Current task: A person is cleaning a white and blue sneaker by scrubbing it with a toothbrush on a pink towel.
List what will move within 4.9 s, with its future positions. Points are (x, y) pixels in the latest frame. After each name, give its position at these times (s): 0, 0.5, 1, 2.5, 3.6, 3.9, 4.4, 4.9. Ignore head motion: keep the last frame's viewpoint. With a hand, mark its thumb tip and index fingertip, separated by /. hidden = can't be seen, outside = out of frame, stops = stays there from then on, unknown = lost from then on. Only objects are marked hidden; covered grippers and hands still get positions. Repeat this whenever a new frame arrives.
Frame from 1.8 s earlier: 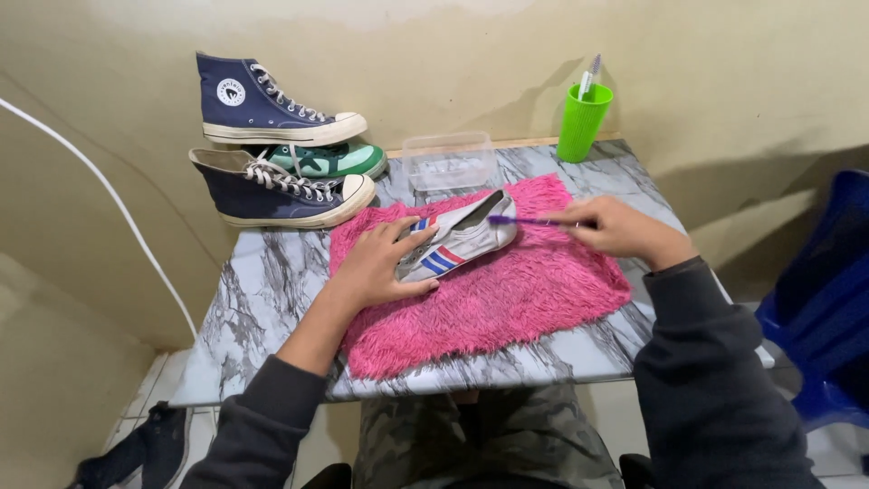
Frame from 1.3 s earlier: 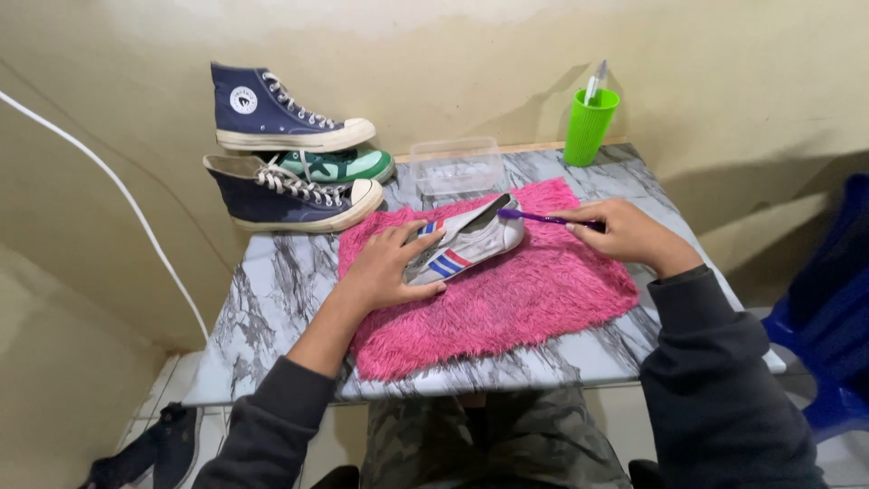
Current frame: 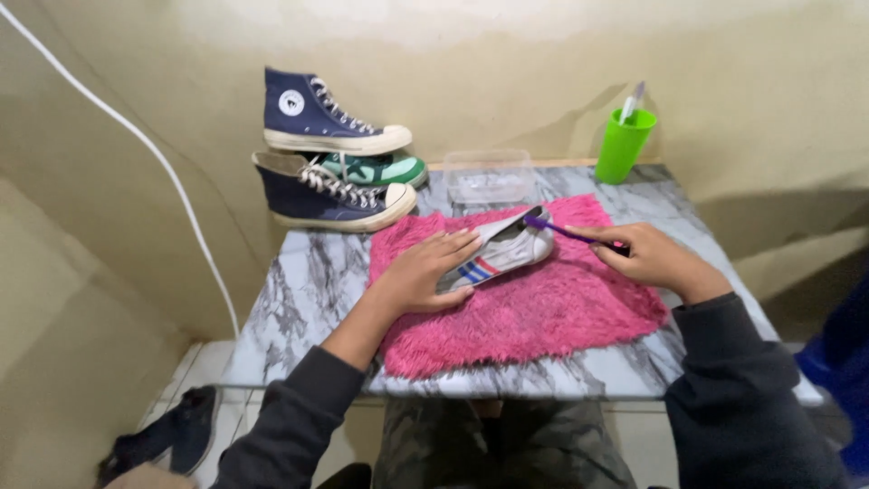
purple toothbrush: (570, 234) (568, 242) (555, 257) (541, 255) (560, 261) (532, 263) (566, 250) (541, 267)
right hand: (593, 251)/(569, 233) (589, 258)/(566, 243) (579, 272)/(553, 259) (568, 276)/(541, 257) (591, 270)/(566, 256) (563, 275)/(543, 261) (588, 254)/(582, 249) (561, 269)/(560, 260)

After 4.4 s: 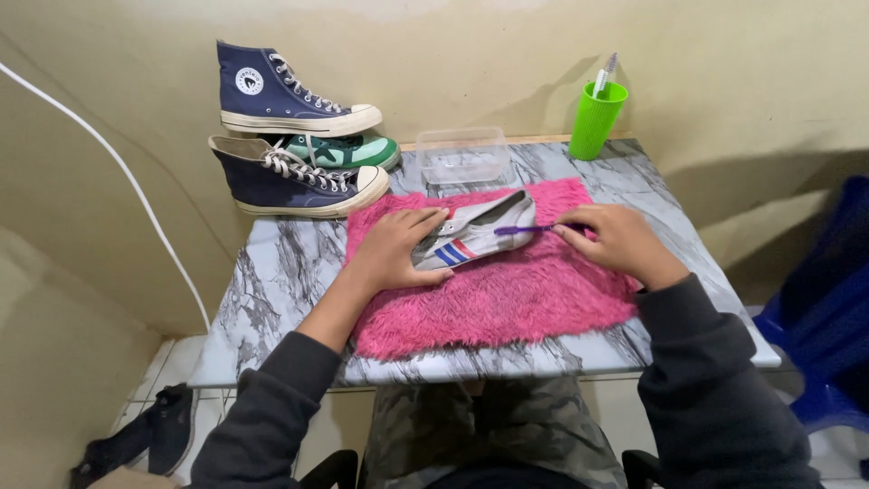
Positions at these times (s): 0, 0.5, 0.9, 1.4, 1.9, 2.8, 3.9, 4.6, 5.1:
purple toothbrush: (539, 228) (515, 247) (497, 251) (490, 244) (487, 251) (492, 247) (489, 253) stops
left hand: (447, 279)/(449, 214) (452, 276)/(458, 220) (452, 278)/(462, 224) (449, 281)/(456, 223) (450, 281)/(453, 225) (452, 278)/(453, 221) (453, 278)/(455, 224) (454, 279)/(462, 229) (453, 278)/(459, 215)
right hand: (561, 231)/(555, 227) (535, 248)/(534, 239) (522, 257)/(525, 252) (510, 255)/(505, 246) (507, 256)/(511, 255) (513, 256)/(512, 249) (513, 262)/(509, 251) (514, 261)/(510, 251) (510, 263)/(513, 259)

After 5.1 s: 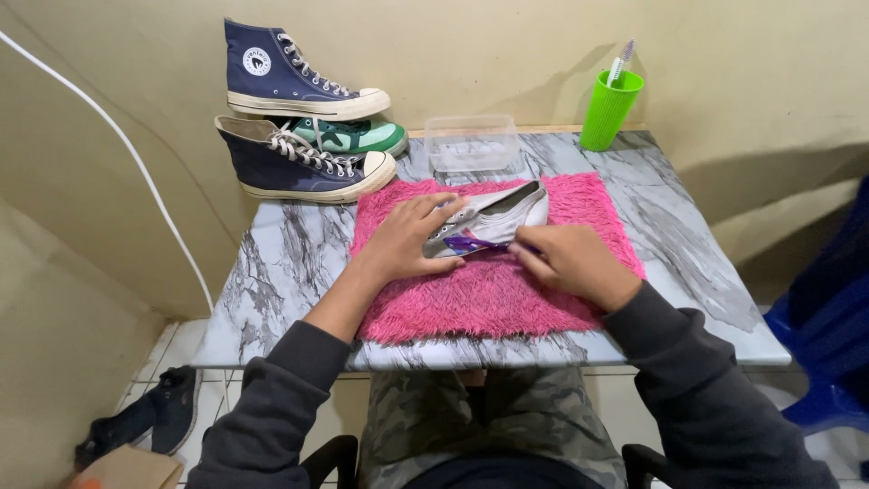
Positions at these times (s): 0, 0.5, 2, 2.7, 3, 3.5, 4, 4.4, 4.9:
purple toothbrush: (492, 244) (493, 243) (493, 239) (476, 250) (462, 241) (485, 245) (470, 249) (467, 251) (511, 240)
left hand: (459, 268)/(467, 204) (458, 266)/(466, 212) (459, 268)/(460, 202) (446, 277)/(452, 194) (442, 283)/(448, 190) (437, 281)/(440, 194) (439, 279)/(442, 193) (438, 282)/(440, 193) (441, 273)/(443, 200)
right hand: (518, 254)/(521, 249) (523, 250)/(519, 244) (520, 243)/(515, 237) (503, 260)/(499, 254) (487, 244)/(481, 233) (506, 248)/(501, 239) (491, 255)/(487, 247) (495, 258)/(490, 250) (531, 241)/(528, 237)

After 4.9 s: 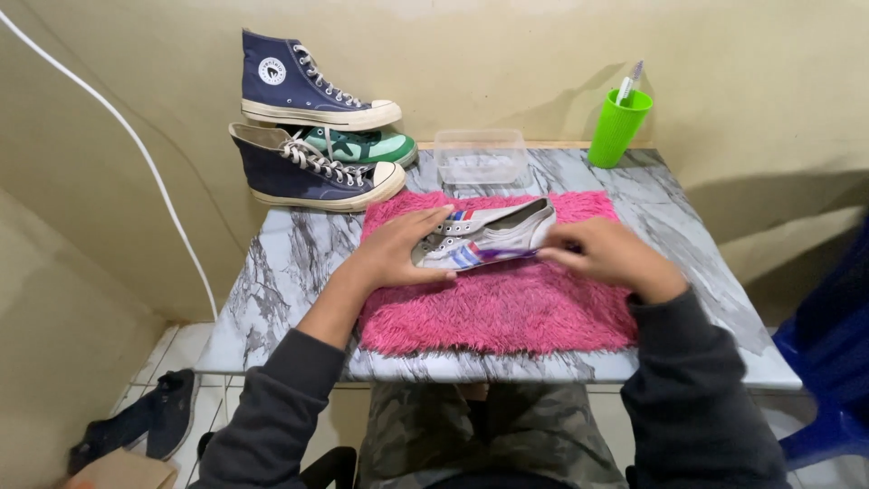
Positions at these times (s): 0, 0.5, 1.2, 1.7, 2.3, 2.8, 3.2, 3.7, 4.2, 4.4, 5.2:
purple toothbrush: (521, 253) (540, 252) (577, 218) (565, 228) (567, 223) (576, 215) (571, 224) (550, 251) (554, 257) (558, 240) (530, 247)
left hand: (450, 284)/(454, 211) (463, 281)/(476, 226) stops
right hand: (542, 254)/(539, 250) (566, 256)/(557, 248) (602, 227)/(594, 220) (588, 238)/(581, 236) (590, 237)/(578, 229) (597, 231)/(585, 225) (594, 237)/(580, 235) (575, 260)/(557, 259) (581, 263)/(561, 264) (579, 249)/(565, 246) (547, 260)/(542, 261)

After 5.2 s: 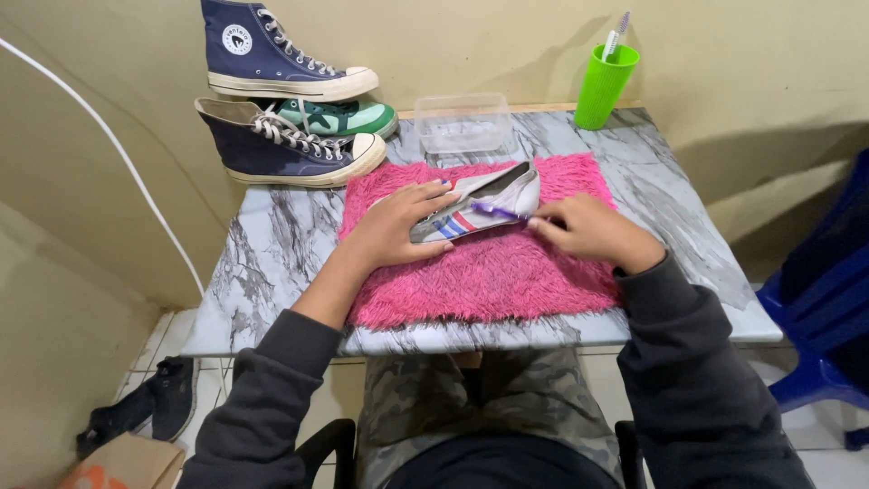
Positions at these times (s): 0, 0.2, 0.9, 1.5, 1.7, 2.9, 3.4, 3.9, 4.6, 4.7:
purple toothbrush: (515, 215) (510, 221) (494, 204) (494, 202) (488, 212) (491, 203) (491, 201) (514, 177) (495, 199) (506, 185)
left hand: (448, 251)/(456, 200) (448, 251)/(456, 200) (446, 248)/(449, 209) (446, 250)/(439, 210) stops
right hand: (532, 227)/(528, 229) (534, 232)/(526, 234) (513, 220)/(491, 198) (513, 220)/(489, 199) (510, 229)/(486, 211) (510, 223)/(490, 205) (512, 222)/(491, 201) (538, 206)/(518, 179) (515, 219)/(497, 201) (525, 207)/(508, 186)

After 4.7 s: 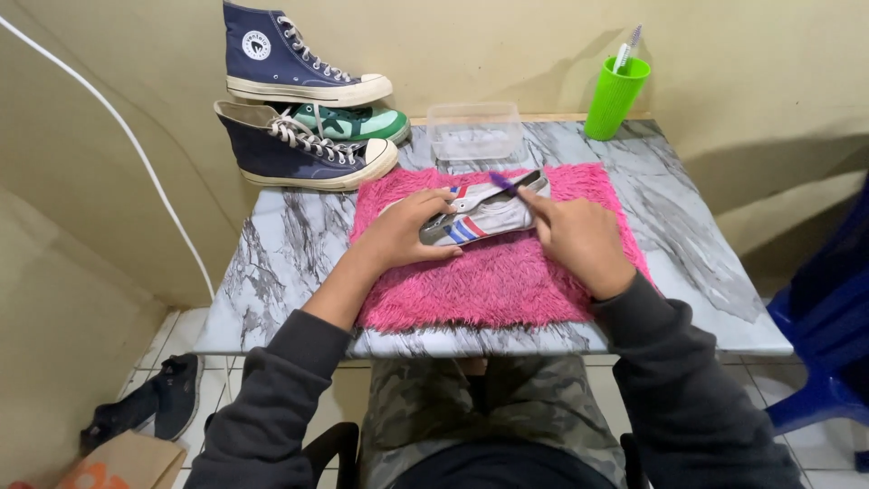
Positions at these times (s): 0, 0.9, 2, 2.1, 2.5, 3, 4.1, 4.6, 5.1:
purple toothbrush: (517, 193) (515, 194) (503, 202) (529, 179) (506, 196) (508, 192) (499, 201) (496, 201) (504, 195)
right hand: (536, 215)/(519, 194) (531, 203)/(523, 206) (527, 222)/(507, 212) (548, 204)/(531, 181) (526, 214)/(504, 199) (532, 216)/(506, 193) (521, 224)/(496, 203) (516, 221)/(493, 201) (523, 217)/(498, 196)

